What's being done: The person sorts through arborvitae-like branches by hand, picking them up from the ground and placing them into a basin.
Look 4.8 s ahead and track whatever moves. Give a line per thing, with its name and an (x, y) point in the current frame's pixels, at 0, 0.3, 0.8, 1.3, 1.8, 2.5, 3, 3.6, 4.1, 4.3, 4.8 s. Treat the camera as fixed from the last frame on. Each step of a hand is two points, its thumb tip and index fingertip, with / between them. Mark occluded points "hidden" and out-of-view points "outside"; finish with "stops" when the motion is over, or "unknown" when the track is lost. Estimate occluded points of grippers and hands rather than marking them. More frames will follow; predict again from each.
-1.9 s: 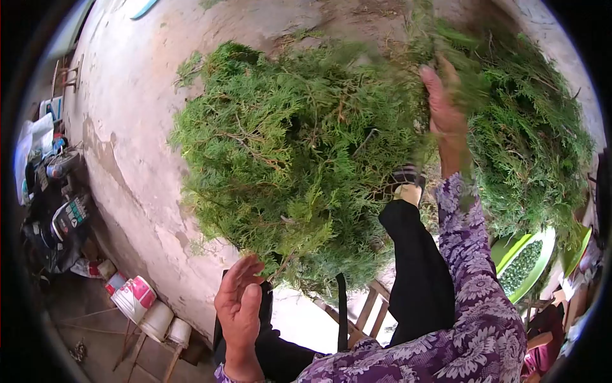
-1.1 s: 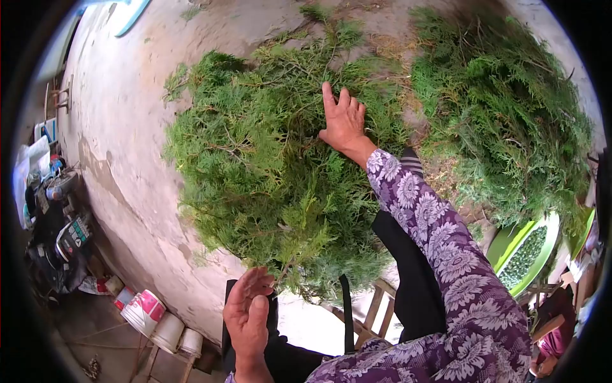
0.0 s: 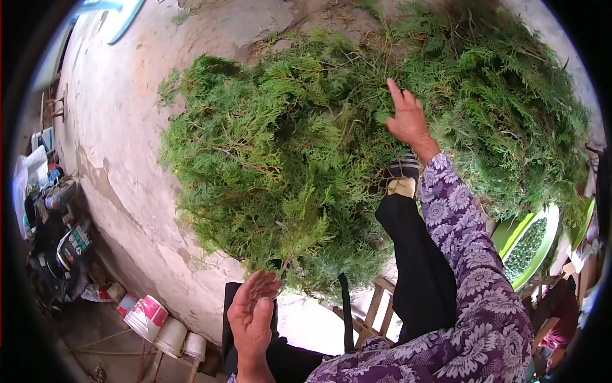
bunch of arborvitae branches with forked stem: (354, 86) (355, 82) (356, 83) (328, 62) (330, 68) (332, 64) (363, 110) outside outside outside outside
left hand: (266, 298)/(260, 272) (271, 296)/(264, 271) (276, 294)/(270, 270) (274, 294)/(268, 270) (276, 293)/(270, 270) (272, 325)/(261, 295) (241, 373)/(228, 343) outside/(279, 381) (213, 373)/outside (191, 374)/(210, 382) (157, 350)/(173, 349)
right hand: (386, 118)/(392, 81) (367, 128)/(381, 85) (388, 99)/(391, 65) (353, 68)/(347, 37) (336, 104)/(333, 59) (364, 94)/(348, 66) (384, 120)/(402, 69) (469, 377)/(585, 217) (369, 375)/(384, 360) outside/(370, 377) outside

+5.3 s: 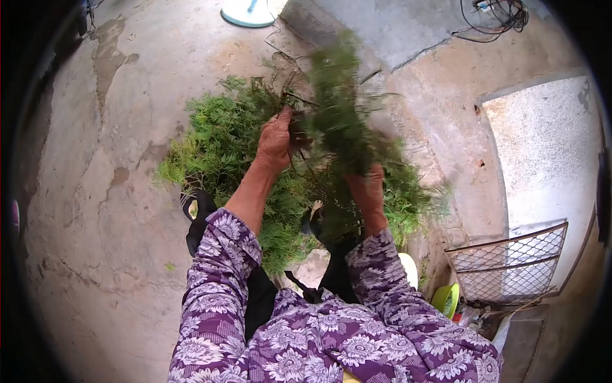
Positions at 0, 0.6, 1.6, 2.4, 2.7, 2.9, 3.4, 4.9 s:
bunch of arborvitae branches with forked stem: (330, 124) (330, 149) (405, 180) (399, 179) (391, 171) hidden hidden hidden
bunch of arborvitae branches with curved stems: hidden hidden hidden hidden hidden hidden (255, 174) (299, 167)
left hand: (290, 107)/(299, 109) (300, 125)/(313, 124) (305, 157)/(306, 168) (286, 122)/(293, 134) (258, 107)/(273, 119) (243, 103)/(263, 114) (230, 99)/(254, 109) (228, 83)/(245, 91)
right hand: (345, 166)/(350, 147) (327, 179)/(331, 156) (396, 196)/(409, 195) (401, 191)/(416, 186) (331, 171)/(341, 150) (280, 191)/(273, 156) (263, 191)/(256, 172) (324, 178)/(319, 175)

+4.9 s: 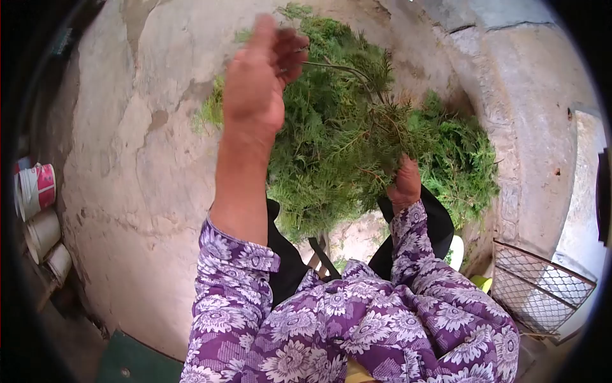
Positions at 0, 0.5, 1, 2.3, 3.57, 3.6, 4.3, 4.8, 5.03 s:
bunch of arborvitae branches with curved stems: (368, 129) (351, 79) (313, 62) (307, 66) (387, 89) (386, 89) (343, 80) (335, 91) (337, 87)
left hand: (260, 26)/(293, 33) (391, 93)/(383, 82) (313, 50)/(312, 51) (312, 66)/(312, 58) (410, 157)/(411, 107) (409, 153)/(410, 107) (343, 85)/(350, 78) (316, 63)/(329, 57) (317, 75)/(325, 59)
right hand: (396, 150)/(391, 144) (363, 157)/(362, 133) (355, 178)/(366, 185) (337, 181)/(345, 186) (409, 46)/(406, 40) (405, 44)/(403, 37) (455, 112)/(450, 94) (448, 171)/(461, 151) (407, 205)/(424, 176)

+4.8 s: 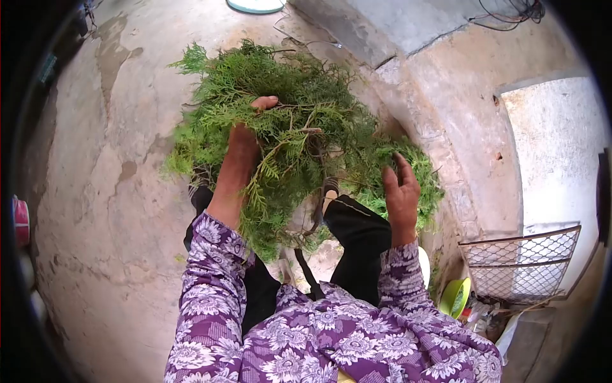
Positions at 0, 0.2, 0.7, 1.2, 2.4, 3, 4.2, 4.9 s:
bunch of arborvitae branches with curved stems: (282, 124) (283, 125) (277, 128) (295, 132) (342, 131) (330, 112) (351, 143) (376, 174)
left hand: (267, 103)/(275, 99) (266, 117)/(271, 104) (273, 125)/(275, 105) (249, 104)/(257, 95) (342, 172)/(341, 155) (337, 147)/(332, 128) (338, 174)/(346, 157) (312, 116)/(309, 84)
right hand: (383, 169)/(391, 154) (355, 202)/(361, 169) (325, 204)/(320, 189) (458, 177)/(445, 172) (391, 72)/(373, 72) (382, 107)/(388, 87) (335, 179)/(333, 165) (370, 206)/(372, 192)

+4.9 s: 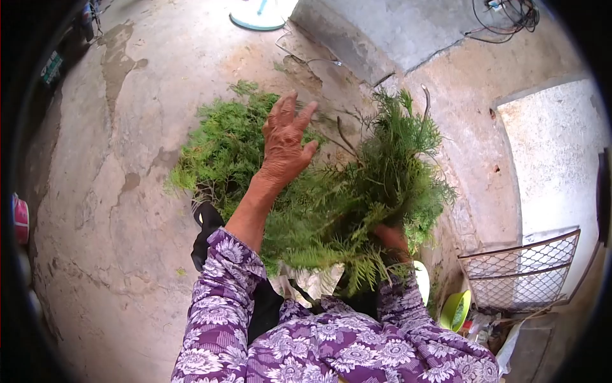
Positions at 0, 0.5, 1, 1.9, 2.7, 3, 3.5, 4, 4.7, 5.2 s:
bunch of arborvitae branches with curved stems: (373, 191) (386, 181) (343, 146) (349, 140) (484, 164) (461, 170) (450, 188) (419, 182) (412, 188) (408, 180)
left hand: (313, 137)/(310, 107) (348, 188)/(348, 181) (336, 186)/(343, 172) (326, 156)/(332, 154) (361, 174)/(352, 165) (353, 173)/(339, 169) (331, 177)/(323, 182) (330, 170)/(325, 173) (296, 131)/(308, 139) (293, 128)/(308, 136)
right hand: (368, 222)/(370, 208) (377, 204)/(379, 195) (333, 191)/(341, 170) (322, 200)/(346, 156) (378, 197)/(387, 176) (439, 193)/(449, 190) (436, 199)/(449, 201) (415, 200)/(423, 212) (418, 189)/(431, 189) (311, 233)/(315, 234)

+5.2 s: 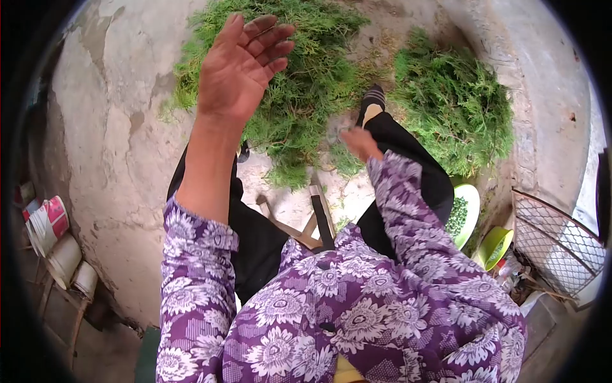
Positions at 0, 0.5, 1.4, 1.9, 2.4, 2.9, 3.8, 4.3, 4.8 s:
small arborvitae sprig: (346, 160) (344, 160) (298, 146) (285, 94) (306, 95) hidden hidden hidden hidden
leafy arborvitae branch: hidden hidden hidden hidden hidden hidden (278, 56) (339, 59) (314, 58)
left hand: (231, 20)/(275, 21) (224, 30)/(274, 30) (177, 47)/(237, 30) (156, 46)/(212, 25) (141, 37)/(195, 7) (110, 54)/(147, 17) (89, 81)/(111, 42) (97, 72)/(121, 34) (120, 45)/(155, 9)
right hand: (341, 133)/(349, 133) (340, 161)/(363, 157) (294, 148)/(293, 164) (291, 79)/(288, 71) (327, 84)/(326, 87) (315, 82)/(332, 73) (264, 66)/(274, 59) (351, 74)/(357, 73) (305, 81)/(337, 67)

